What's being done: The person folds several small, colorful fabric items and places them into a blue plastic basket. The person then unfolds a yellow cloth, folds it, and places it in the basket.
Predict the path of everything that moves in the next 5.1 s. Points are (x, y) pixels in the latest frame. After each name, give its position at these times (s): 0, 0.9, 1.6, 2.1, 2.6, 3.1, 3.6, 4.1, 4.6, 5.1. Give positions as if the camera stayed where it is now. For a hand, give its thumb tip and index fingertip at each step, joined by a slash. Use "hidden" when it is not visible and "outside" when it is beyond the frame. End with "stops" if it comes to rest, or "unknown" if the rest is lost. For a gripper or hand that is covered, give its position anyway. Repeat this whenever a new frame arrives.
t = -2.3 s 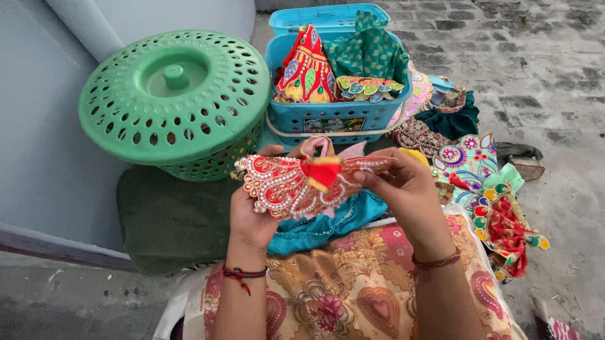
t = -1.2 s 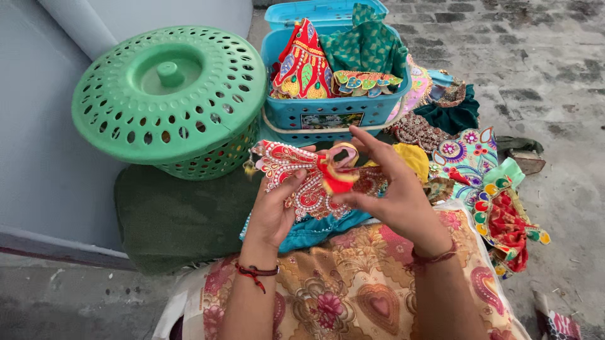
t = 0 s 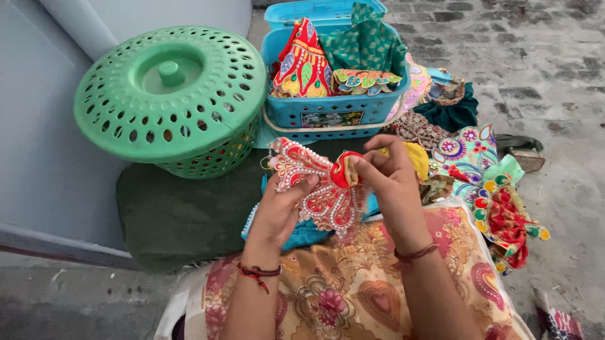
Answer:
red pearl-beaded miniature dress: (321, 185) (308, 178) (333, 144) (328, 171) (341, 165) (360, 60) (366, 54) (339, 26) (349, 39) (357, 44)
turquoise miniature dress with white trim: (307, 230) (307, 230) (307, 230) (307, 230) (307, 230) (307, 230) (307, 230) (307, 230) (307, 230) (292, 238)
left hand: (312, 179)/(311, 165) (304, 171)/(304, 160) (340, 189)/(332, 141) (333, 188)/(331, 163) (330, 196)/(321, 166) (303, 172)/(301, 165) (303, 171)/(305, 167) (301, 169)/(305, 167) (281, 162)/(285, 160) (274, 213)/(253, 201)
right hand: (359, 159)/(366, 146) (326, 182)/(328, 162) (339, 160)/(353, 162) (339, 184)/(334, 164) (362, 171)/(361, 165) (357, 79)/(372, 68) (365, 66)/(381, 53) (345, 57)/(339, 45) (355, 33)/(349, 42) (321, 220)/(324, 206)

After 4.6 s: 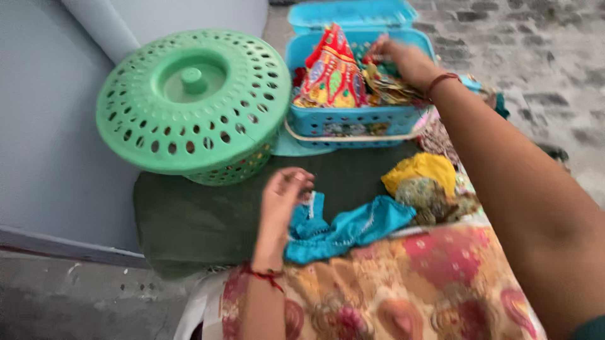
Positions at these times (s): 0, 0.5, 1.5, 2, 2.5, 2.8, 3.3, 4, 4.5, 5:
red pearl-beaded miniature dress: (376, 51) (392, 59) stops
turquoise miniature dress with white trim: (340, 229) (317, 237) (339, 217) (343, 253) (345, 259) (346, 243) (372, 228) (353, 224) (361, 231) (359, 231)
left hand: (300, 175)/(303, 172) (290, 225)/(268, 212) (339, 249)/(327, 226) (335, 227)/(341, 211) (343, 248)/(350, 201) (332, 229)/(328, 178) (357, 216)/(353, 204) (352, 211)/(346, 204) (347, 211)/(336, 191) (302, 182)/(293, 171)
right hand: (379, 42)/(371, 51) (340, 234)/(341, 219) (363, 232)/(363, 219) (373, 221)/(356, 206) (366, 249)/(355, 227) (370, 236)/(379, 224) (401, 202)/(407, 190) (373, 210)/(351, 186) (370, 218)/(364, 196) (370, 207)/(374, 193)

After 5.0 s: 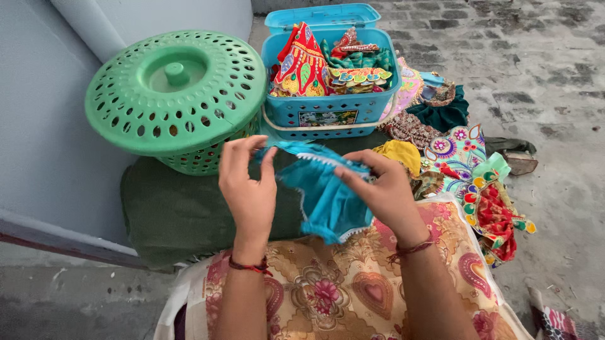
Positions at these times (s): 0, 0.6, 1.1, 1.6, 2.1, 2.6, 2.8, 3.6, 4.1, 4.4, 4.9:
turquoise miniature dress with white trim: (326, 192) (341, 181) (341, 185) (341, 178) (305, 180) (365, 169) (367, 164) (375, 158) (375, 154) (372, 144) (313, 188)
left hand: (275, 150)/(267, 139) (338, 167)/(335, 133) (335, 172)/(335, 154) (325, 165)/(299, 156) (292, 162)/(313, 147) (286, 159)/(312, 174) (332, 171)/(327, 172) (324, 171)/(327, 156) (322, 167)/(314, 167) (310, 159)/(359, 207) (295, 174)/(316, 145)
right hand: (339, 174)/(343, 164) (346, 166)/(346, 154) (342, 173)/(348, 149) (356, 163)/(353, 144) (349, 211)/(329, 198) (393, 149)/(396, 144) (398, 145)/(400, 141) (416, 138)/(414, 129) (415, 139)/(417, 131) (401, 141)/(408, 134) (337, 229)/(321, 208)

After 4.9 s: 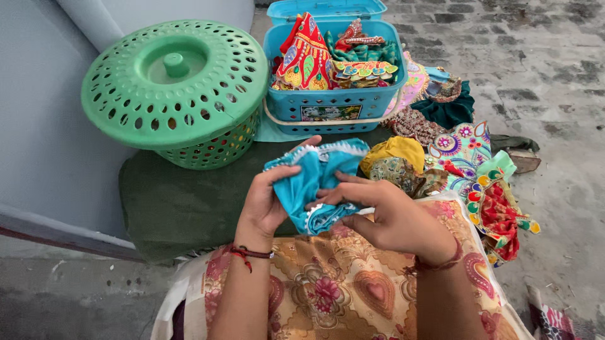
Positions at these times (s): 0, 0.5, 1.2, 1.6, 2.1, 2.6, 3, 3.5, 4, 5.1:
turquoise miniature dress with white trim: (315, 184) (323, 184) (321, 164) (329, 168) (365, 20) (334, 24) (344, 39) (338, 37) stops
olive patterned fabric piece: (405, 177) (405, 177) (405, 177) (405, 177) (405, 177) (405, 177) (405, 177) (405, 177) (405, 177) (309, 179)
left hand: (296, 170)/(318, 141) (304, 170)/(334, 153) (313, 164)/(318, 149) (302, 162)/(314, 147) (279, 162)/(290, 161) (279, 163)/(288, 160) (279, 163)/(289, 160) (280, 164)/(289, 161) (279, 164)/(289, 161) (282, 163)/(300, 165)
right hand: (338, 227)/(323, 205) (335, 177)/(345, 161) (332, 167)/(344, 133) (342, 167)/(336, 156) (377, 7)/(396, 1) (344, 18)/outside (311, 60)/(319, 46) (289, 68)/(301, 27) (286, 77)/(303, 41) (332, 166)/(337, 150)

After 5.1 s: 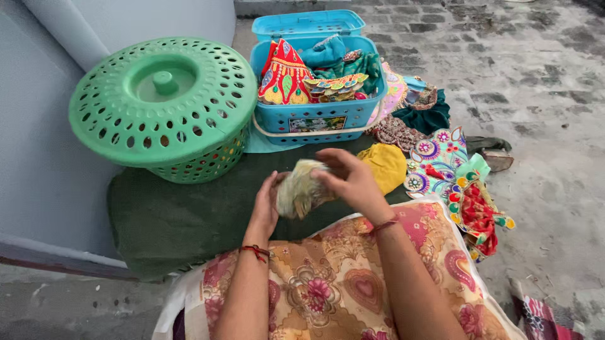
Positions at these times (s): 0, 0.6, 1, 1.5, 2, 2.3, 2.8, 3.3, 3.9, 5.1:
olive patterned fabric piece: (302, 189) (276, 185) stops
yellow cloth: (384, 165) (337, 164) (292, 173) (312, 159) (341, 185) (340, 187) (327, 166) (331, 185) (324, 194) (369, 175)
left hand: (274, 173)/(291, 174) (266, 167)/(262, 157) (273, 176)/(270, 165) (261, 180)/(258, 167) (249, 178)/(251, 174) (311, 195)/(306, 187) (326, 204)/(304, 179) (313, 198)/(307, 188) (281, 180)/(274, 189) (275, 193)/(265, 177)
right hand: (323, 174)/(327, 158) (372, 150)/(362, 143) (341, 155)/(345, 151) (365, 154)/(364, 153) (371, 162)/(387, 153) (336, 207)/(344, 179) (345, 164)/(335, 158) (343, 171)/(341, 164) (367, 166)/(370, 153) (460, 142)/(465, 136)

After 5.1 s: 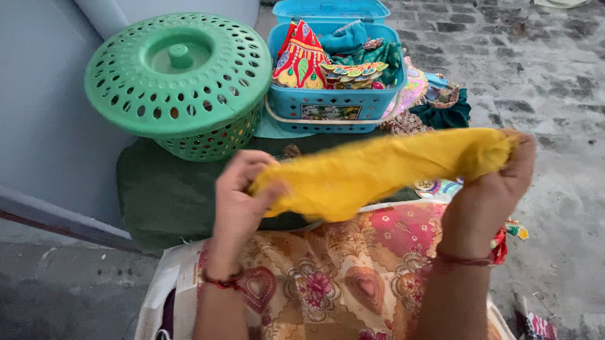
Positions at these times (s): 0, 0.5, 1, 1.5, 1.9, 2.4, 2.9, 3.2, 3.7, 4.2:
yellow cloth: (378, 170) (369, 177) (339, 148) (321, 197) (318, 201) (311, 178) (289, 191) (288, 189) (294, 187) (299, 177)
left hand: (280, 181)/(272, 164) (209, 162)/(212, 137) (252, 162)/(215, 113) (198, 236)/(197, 225) (185, 209)/(183, 203) (174, 167)/(164, 151) (337, 178)/(344, 170) (323, 176)/(338, 171) (310, 171)/(320, 153) (291, 161)/(298, 139)
right hand: (478, 144)/(484, 138) (514, 152)/(523, 147) (539, 147)/(529, 132) (435, 197)/(434, 194) (448, 196)/(452, 192) (445, 158)/(453, 157) (342, 192)/(341, 171) (348, 189)/(343, 142) (343, 194)/(345, 170) (337, 199)/(345, 186)

